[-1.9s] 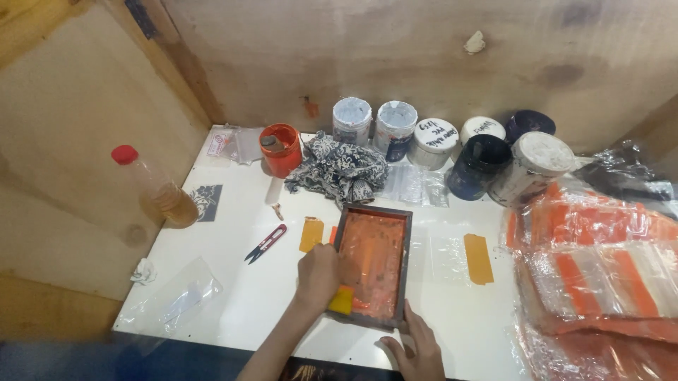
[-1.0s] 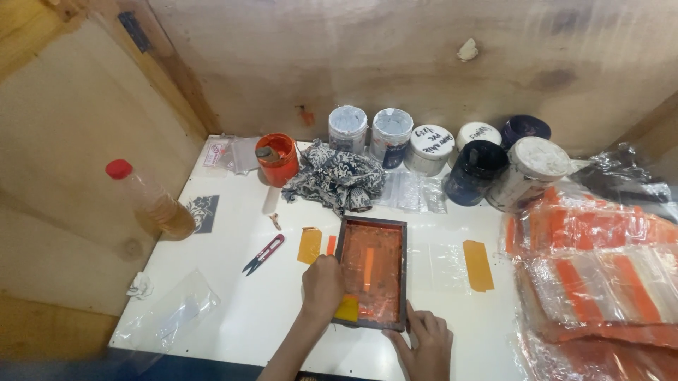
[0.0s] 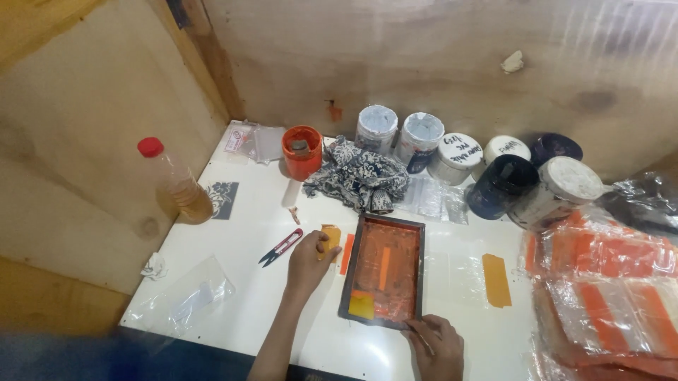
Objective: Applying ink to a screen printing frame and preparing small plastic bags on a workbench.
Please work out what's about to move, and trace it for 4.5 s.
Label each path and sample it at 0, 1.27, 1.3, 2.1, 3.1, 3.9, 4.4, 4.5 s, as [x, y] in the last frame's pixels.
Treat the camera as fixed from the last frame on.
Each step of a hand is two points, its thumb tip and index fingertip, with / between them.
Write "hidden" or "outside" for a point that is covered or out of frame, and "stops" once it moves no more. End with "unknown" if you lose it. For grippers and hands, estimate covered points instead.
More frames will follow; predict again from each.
left hand: [339, 248]/[327, 241] [339, 250]/[327, 242] [339, 250]/[327, 242] [339, 250]/[327, 242] [339, 250]/[327, 242] [339, 250]/[327, 241] [332, 242]/[327, 243] [326, 238]/[327, 243]

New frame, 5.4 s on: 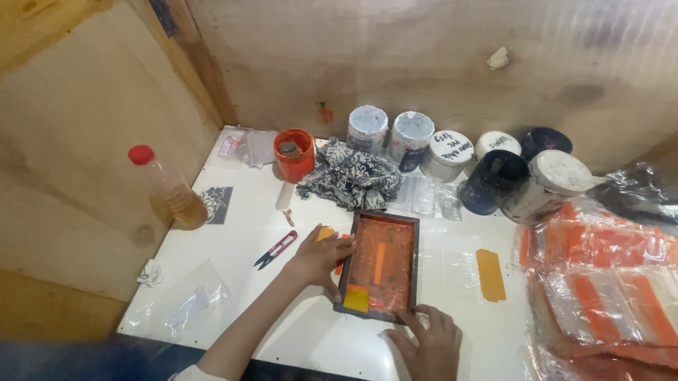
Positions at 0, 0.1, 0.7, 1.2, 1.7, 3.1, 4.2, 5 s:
yellow squeegee: [357, 298] [357, 298] [356, 274] [373, 250] [370, 288] [381, 253] [384, 265] [373, 291]
left hand: [340, 305]/[355, 247] [339, 306]/[354, 247] [334, 298]/[353, 247] [329, 276]/[352, 244] [337, 308]/[352, 246] [329, 285]/[355, 252] [337, 301]/[353, 239] [335, 289]/[354, 247]
right hand: [382, 336]/[398, 312] [359, 340]/[377, 304] [362, 268]/[359, 274] [380, 281]/[372, 251] [366, 299]/[366, 292] [389, 261]/[386, 252] [391, 277]/[382, 265] [384, 305]/[378, 291]

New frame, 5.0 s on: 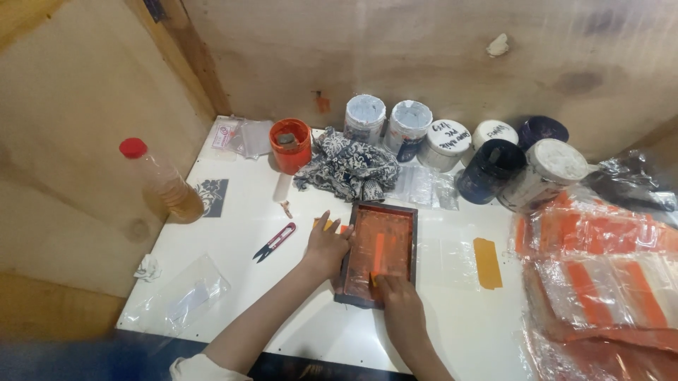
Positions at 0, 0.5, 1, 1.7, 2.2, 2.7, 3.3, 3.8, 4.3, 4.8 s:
yellow squeegee: [374, 279] [377, 238] [383, 227] [371, 249] [371, 285] [364, 271] [391, 290] [379, 237] [384, 226] [379, 260]
left hand: [336, 278]/[354, 236] [338, 273]/[353, 236] [333, 272]/[355, 237] [338, 267]/[351, 241] [338, 282]/[353, 232] [334, 259]/[351, 232] [333, 257]/[351, 233] [331, 262]/[350, 233] [343, 269]/[352, 240] [342, 256]/[350, 246]
right hand: [384, 292]/[378, 279] [384, 251]/[376, 243] [395, 235]/[384, 226] [373, 267]/[371, 250] [386, 301]/[372, 281] [371, 278]/[358, 270] [400, 292]/[391, 294] [381, 245]/[376, 238] [390, 231]/[384, 229] [381, 275]/[381, 256]

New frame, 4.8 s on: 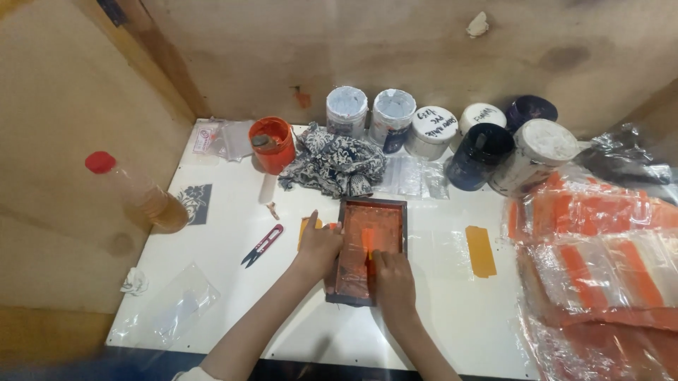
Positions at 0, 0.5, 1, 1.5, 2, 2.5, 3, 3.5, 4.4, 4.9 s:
yellow squeegee: [371, 257] [366, 283] [365, 265] [366, 222] [359, 259] [371, 282] [367, 259] [368, 226] [366, 223] [365, 273]
right hand: [374, 272]/[373, 254] [375, 289]/[366, 276] [367, 273]/[361, 264] [367, 227]/[360, 219] [362, 277]/[359, 258] [373, 291]/[367, 283] [365, 273]/[362, 267] [375, 233]/[367, 223] [374, 229]/[364, 218] [370, 280]/[364, 278]

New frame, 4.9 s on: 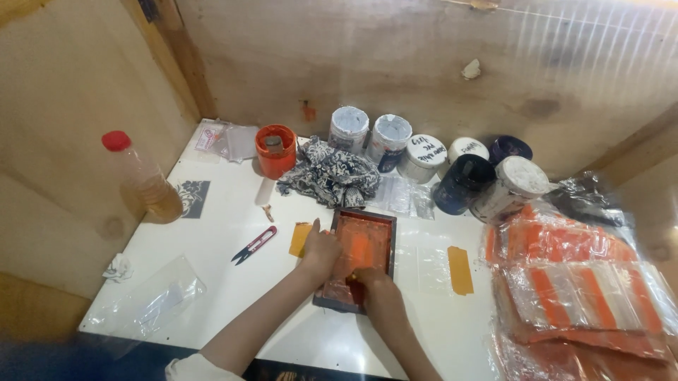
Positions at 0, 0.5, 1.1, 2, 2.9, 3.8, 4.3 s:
yellow squeegee: [354, 279] [357, 230] [352, 280] [352, 289] [350, 289] [362, 253] [350, 257]
left hand: [325, 266]/[327, 256] [312, 260]/[330, 242] [322, 257]/[324, 258] [320, 256]/[328, 242] [316, 258]/[328, 239] [319, 264]/[332, 237] [319, 264]/[334, 238]
right hand: [357, 286]/[352, 283] [357, 236]/[352, 229] [360, 293]/[353, 274] [362, 304]/[353, 288] [360, 295]/[355, 281] [367, 261]/[361, 254] [348, 263]/[345, 256]

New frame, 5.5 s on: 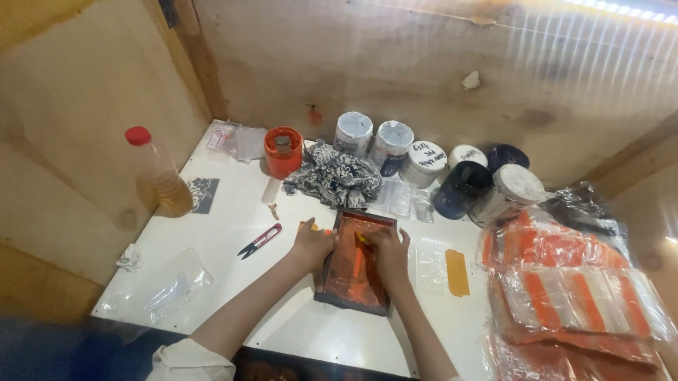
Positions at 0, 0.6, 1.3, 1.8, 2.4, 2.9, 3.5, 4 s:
yellow squeegee: [361, 238] [366, 228] [346, 282] [354, 257] [357, 236] [349, 289] [363, 238] [367, 257]
left hand: [319, 268]/[338, 238] [319, 260]/[334, 240] [321, 251]/[335, 234] [319, 258]/[333, 239] [319, 250]/[333, 240] [322, 253]/[327, 250] [325, 257]/[327, 254] [325, 253]/[330, 248]
right hand: [367, 238]/[360, 235] [371, 233]/[367, 229] [357, 295]/[348, 278] [354, 262]/[352, 258] [363, 243]/[356, 237] [351, 291]/[347, 284] [373, 244]/[368, 236] [376, 265]/[368, 258]

